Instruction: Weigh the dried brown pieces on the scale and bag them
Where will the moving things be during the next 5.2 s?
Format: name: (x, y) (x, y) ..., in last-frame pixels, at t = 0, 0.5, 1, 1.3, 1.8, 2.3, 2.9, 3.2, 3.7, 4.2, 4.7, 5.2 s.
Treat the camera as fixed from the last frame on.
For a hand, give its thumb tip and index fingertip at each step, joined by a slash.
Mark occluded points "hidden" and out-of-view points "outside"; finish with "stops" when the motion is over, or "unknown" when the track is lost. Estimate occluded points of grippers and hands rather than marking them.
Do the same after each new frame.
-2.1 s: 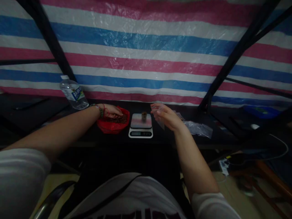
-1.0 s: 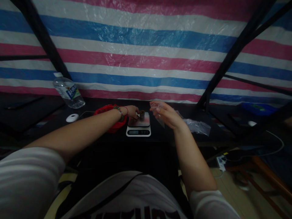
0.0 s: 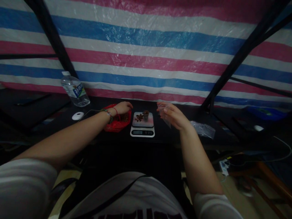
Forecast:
small clear zip bag: (165, 114) (165, 115) (155, 116) (138, 118) (133, 122) (134, 125) (134, 129) (136, 125) (133, 129) (124, 118) (130, 121) (132, 126)
left hand: (129, 110)/(133, 108) (138, 113)/(144, 114) (139, 114)/(144, 107) (144, 127)/(143, 114) (132, 127)/(134, 116) (133, 130)/(136, 116) (137, 135)/(140, 122) (127, 130)/(136, 116) (135, 138)/(138, 121) (129, 120)/(128, 115) (135, 125)/(134, 118) (138, 127)/(136, 121)
right hand: (163, 110)/(159, 105) (162, 109)/(159, 105) (152, 114)/(151, 105) (137, 120)/(138, 110) (136, 121)/(135, 117) (135, 127)/(132, 128) (135, 131)/(133, 133) (139, 129)/(135, 122) (134, 133)/(131, 130) (145, 116)/(150, 107) (145, 115)/(147, 111) (139, 123)/(140, 114)

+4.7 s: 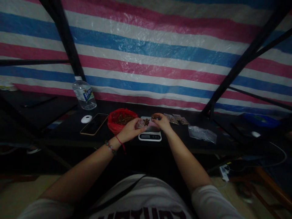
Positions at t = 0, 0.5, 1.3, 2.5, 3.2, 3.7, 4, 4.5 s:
small clear measuring cup: (155, 119) (151, 121) (154, 120) (150, 122) (148, 124) (150, 123) (149, 123) (150, 121)
small clear zip bag: (141, 125) (142, 129) (146, 151) (139, 125) (141, 125) stops
left hand: (146, 128)/(144, 122) (148, 131)/(145, 125) (148, 153)/(142, 152) (139, 119)/(142, 116) (144, 131)/(143, 118) (143, 132)/(145, 121) (147, 134)/(145, 122) (145, 131)/(143, 121)
right hand: (152, 120)/(154, 115) (149, 127)/(149, 119) (153, 123)/(153, 116) (150, 128)/(150, 119) (146, 128)/(147, 121) (149, 127)/(148, 121) (148, 127)/(147, 121) (150, 126)/(150, 119)

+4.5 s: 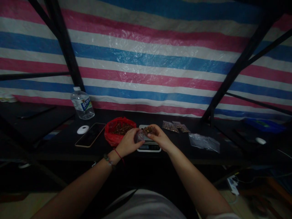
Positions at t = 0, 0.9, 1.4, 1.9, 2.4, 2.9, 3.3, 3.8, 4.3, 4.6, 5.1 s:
small clear measuring cup: (148, 131) (147, 136) (147, 134) (152, 130) (154, 129) (165, 131) hidden hidden hidden hidden hidden
small clear zip bag: (141, 136) (141, 138) (139, 136) (139, 135) (138, 135) (132, 134) (134, 136) (132, 135) (135, 135) (136, 133) (135, 130)
handful of dried brown star-shaped pieces: (145, 130) (145, 130) (145, 130) (145, 130) (145, 130) (145, 130) (145, 130) (143, 132) (145, 130) (143, 126) (134, 126)
left hand: (143, 141)/(141, 131) (144, 144)/(143, 133) (144, 141)/(142, 132) (142, 139)/(141, 132) (142, 139)/(141, 132) (136, 131)/(134, 128) (138, 135)/(136, 131) (136, 133)/(134, 129) (139, 137)/(138, 132) (141, 136)/(139, 131) (140, 131)/(137, 129)
right hand: (148, 136)/(148, 128) (147, 140)/(143, 131) (150, 138)/(145, 126) (152, 136)/(150, 125) (154, 134)/(151, 124) (164, 135)/(164, 129) (149, 130)/(146, 126) (143, 131)/(141, 131) (147, 131)/(144, 131) (145, 127)/(142, 127) (137, 127)/(134, 126)

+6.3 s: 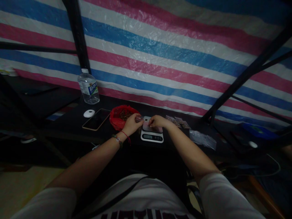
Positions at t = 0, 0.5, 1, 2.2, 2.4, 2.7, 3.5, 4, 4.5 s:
small clear zip bag: (138, 120) (140, 121) (140, 120) (148, 124) (151, 131) (151, 133) (152, 131) stops
handful of dried brown star-shaped pieces: hidden hidden hidden (148, 126) (152, 135) (152, 135) (153, 134) stops
left hand: (143, 121)/(142, 117) (144, 123)/(143, 119) (144, 123)/(143, 118) (152, 133)/(151, 120) (152, 135)/(153, 131) (153, 136)/(154, 131) (150, 124)/(148, 123) (150, 124)/(148, 123) (151, 126)/(149, 125)
right hand: (151, 127)/(149, 126) (147, 117)/(145, 117) (146, 115)/(145, 114) (154, 124)/(152, 124) (158, 125)/(156, 126) (159, 127)/(158, 128) (156, 125)/(157, 125) (158, 123)/(158, 124) (155, 126)/(154, 126)

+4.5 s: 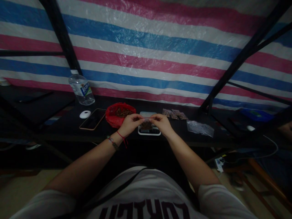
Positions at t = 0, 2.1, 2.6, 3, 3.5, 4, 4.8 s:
small clear measuring cup: hidden (164, 119) (144, 109) (128, 115) (120, 114) (119, 113) (121, 112)
left hand: (145, 120)/(144, 120) (116, 124)/(121, 125) unknown
right hand: (149, 120)/(149, 120) (163, 122)/(164, 116) (143, 112)/(143, 106) (128, 118)/(127, 117) (121, 119)/(118, 117) (118, 118)/(116, 115) (120, 116)/(118, 110)

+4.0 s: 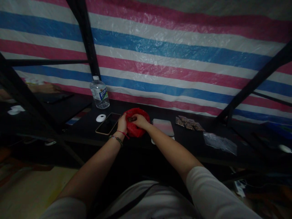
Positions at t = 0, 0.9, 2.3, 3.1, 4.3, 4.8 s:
small clear measuring cup: (133, 119) (135, 117) (140, 120) (137, 119) stops
right hand: (131, 123)/(130, 121) (133, 122)/(133, 116) (141, 123)/(140, 123) (136, 123)/(135, 121) (134, 123)/(133, 117) (135, 122)/(135, 116)

